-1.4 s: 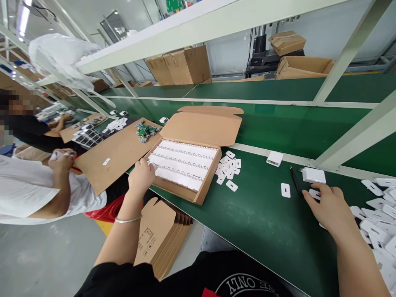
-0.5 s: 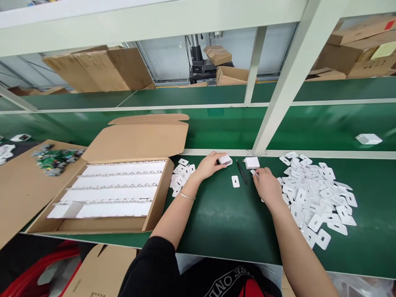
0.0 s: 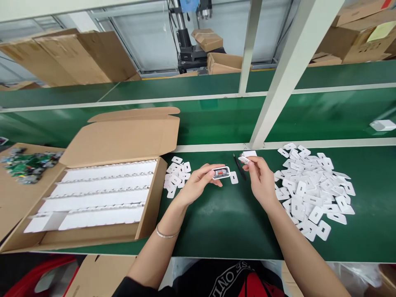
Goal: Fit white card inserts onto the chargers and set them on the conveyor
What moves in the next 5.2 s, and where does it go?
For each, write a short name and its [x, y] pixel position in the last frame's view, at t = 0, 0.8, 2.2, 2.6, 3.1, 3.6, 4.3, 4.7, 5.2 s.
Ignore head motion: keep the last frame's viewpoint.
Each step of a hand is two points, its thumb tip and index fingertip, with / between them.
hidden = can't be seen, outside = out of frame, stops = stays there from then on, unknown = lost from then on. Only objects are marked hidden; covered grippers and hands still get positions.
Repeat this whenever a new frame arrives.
white USB charger: [221, 172] [221, 175] [221, 180] [222, 180] [221, 179] [221, 178] [197, 172] [216, 190] [217, 191]
white slotted card insert: [244, 159] [221, 177] [222, 182] [223, 186] [222, 183] [220, 187] [220, 194] [219, 198] [219, 199]
left hand: [216, 170]/[224, 166] [217, 174]/[225, 175] [216, 179]/[226, 176] [219, 181]/[228, 175] [215, 179]/[228, 174] [207, 176]/[220, 166] [197, 167]/[196, 161] [218, 196]/[216, 186] [205, 190]/[216, 188]
right hand: [249, 162]/[244, 160] [225, 180]/[217, 179] [230, 174]/[219, 175] [225, 178]/[221, 174] [225, 178]/[222, 176] [221, 184]/[222, 172] [233, 179]/[232, 160] [223, 190]/[217, 178] [223, 191]/[218, 180]

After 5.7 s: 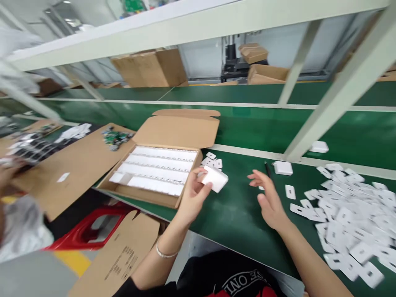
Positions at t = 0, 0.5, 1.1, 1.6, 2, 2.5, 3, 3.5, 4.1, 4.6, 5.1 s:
white USB charger: [215, 178] [118, 176] hidden hidden hidden hidden hidden hidden hidden hidden hidden
white USB charger: [283, 167] [283, 167] [283, 167] [288, 170] [280, 181] [257, 182] [253, 181] [252, 180] [253, 178] [271, 174] [277, 174]
white USB charger: hidden hidden hidden hidden hidden hidden [228, 136] [228, 136] [228, 136] [269, 144] [255, 149]
white slotted card insert: [260, 182] [260, 182] [260, 182] [261, 183] [262, 184] [262, 185] [260, 178] [257, 179] [253, 179] [271, 174] [278, 174]
left hand: [209, 180]/[203, 172] [120, 180]/[116, 176] [155, 171]/[148, 165] [285, 180]/[286, 166] [277, 188]/[282, 172] [260, 191]/[254, 172] [247, 184]/[252, 172] [247, 178]/[251, 174] [246, 176]/[252, 172] [262, 147]/[264, 142] [254, 154]/[255, 144]
right hand: [258, 192]/[253, 172] [260, 177]/[258, 170] [282, 177]/[287, 177] [256, 190]/[254, 182] [256, 187]/[251, 182] [261, 189]/[260, 185] [257, 182]/[254, 177] [254, 184]/[250, 176] [252, 179]/[249, 176] [267, 172]/[264, 173] [274, 173]/[269, 173]

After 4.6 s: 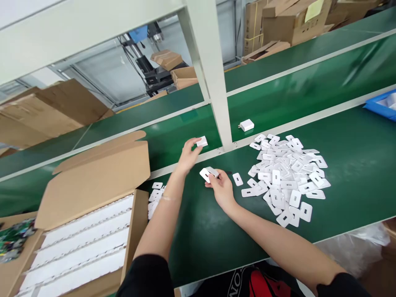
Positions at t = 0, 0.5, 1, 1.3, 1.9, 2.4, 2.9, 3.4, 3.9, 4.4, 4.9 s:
white USB charger: [209, 173] [213, 171] [201, 184] [197, 189] [194, 189] [193, 188] [194, 191] [195, 191] [193, 190] [22, 271] outside
white USB charger: [202, 142] [196, 151] [188, 178] stops
white slotted card insert: [206, 176] [209, 173] [200, 189] [199, 193] [197, 195] [195, 197] [196, 198] [197, 199] hidden hidden hidden
left hand: [199, 147]/[200, 141] [198, 156]/[195, 146] [189, 189]/[198, 175] [191, 192]/[200, 181] [188, 194]/[200, 186] [187, 196]/[191, 181] [191, 200]/[191, 188] [192, 197]/[193, 185] [201, 199]/[190, 180] [42, 267]/[17, 256] outside
right hand: [206, 174]/[209, 172] [211, 171]/[212, 170] [200, 185]/[202, 182] [198, 188]/[198, 186] [196, 190]/[199, 188] [191, 197]/[196, 185] [191, 201]/[197, 188] [193, 195]/[197, 189] [198, 198]/[189, 187] [199, 186]/[198, 177] [200, 183]/[201, 175]

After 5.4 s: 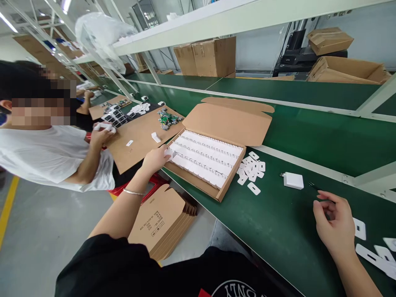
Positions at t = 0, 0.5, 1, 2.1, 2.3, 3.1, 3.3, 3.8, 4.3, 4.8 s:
left hand: [168, 155]/[167, 148] [168, 158]/[166, 152] [170, 157]/[167, 153] [168, 162]/[165, 159] unknown
right hand: [312, 200]/[315, 194] [310, 200]/[312, 194] [303, 201]/[306, 193] [305, 203]/[306, 195] [304, 204]/[304, 196] [301, 205]/[301, 197] [301, 204]/[301, 196] [301, 201]/[302, 196] [314, 202]/[311, 197] [352, 228]/[364, 229]

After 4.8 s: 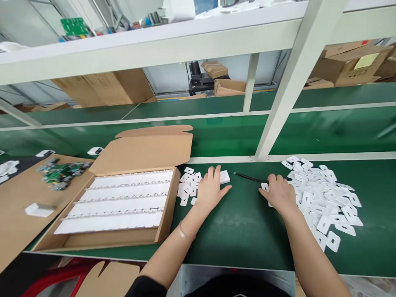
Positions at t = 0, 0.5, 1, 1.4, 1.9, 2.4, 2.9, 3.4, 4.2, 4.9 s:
white USB charger: [223, 177] [231, 184] [230, 184] [229, 185] [226, 184] [227, 185] [230, 187] [230, 187] [229, 185] [221, 184]
white slotted card insert: [265, 187] [261, 188] [247, 183] [242, 177] [242, 177] [242, 177] [242, 177] [242, 177] [242, 177] [239, 180]
black tweezers: [249, 177] [249, 177] [249, 177] [244, 176] [255, 170] [276, 178] [258, 192] [257, 191] [275, 179] hidden
left hand: [225, 183]/[218, 170] [237, 192]/[234, 175] [234, 193]/[231, 177] [232, 191]/[232, 177] [226, 187]/[228, 178] [230, 191]/[231, 179] [233, 193]/[233, 180] [233, 194]/[234, 180] [230, 190]/[232, 178] [215, 177]/[223, 182]
right hand: [262, 186]/[267, 183] [263, 191]/[264, 189] [253, 184]/[249, 187] [249, 181]/[245, 177] [253, 173]/[253, 167] [264, 174]/[255, 172] [243, 189]/[237, 185] [242, 188]/[236, 185] [258, 175]/[250, 173] [238, 183]/[238, 182]

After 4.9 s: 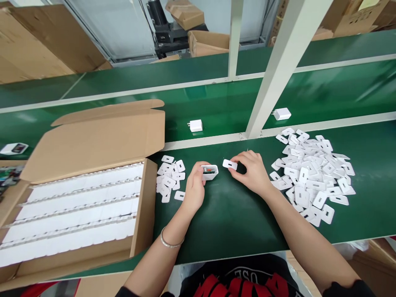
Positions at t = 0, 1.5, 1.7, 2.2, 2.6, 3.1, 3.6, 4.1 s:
white USB charger: [209, 172] [222, 176] [220, 176] [220, 169] [107, 206] outside hidden hidden
white slotted card insert: [230, 164] [223, 184] [221, 184] hidden hidden hidden hidden hidden
left hand: [200, 164]/[211, 168] [215, 181]/[228, 171] [214, 179]/[226, 171] [210, 163]/[221, 151] [109, 208]/[88, 189] outside [23, 249]/outside [133, 197]/[108, 171]
right hand: [230, 167]/[230, 165] [224, 180]/[220, 169] [223, 179]/[219, 169] [225, 178]/[221, 157] [240, 161]/[239, 147] [229, 159]/[233, 151] [251, 148]/[257, 138] [269, 147]/[265, 134]

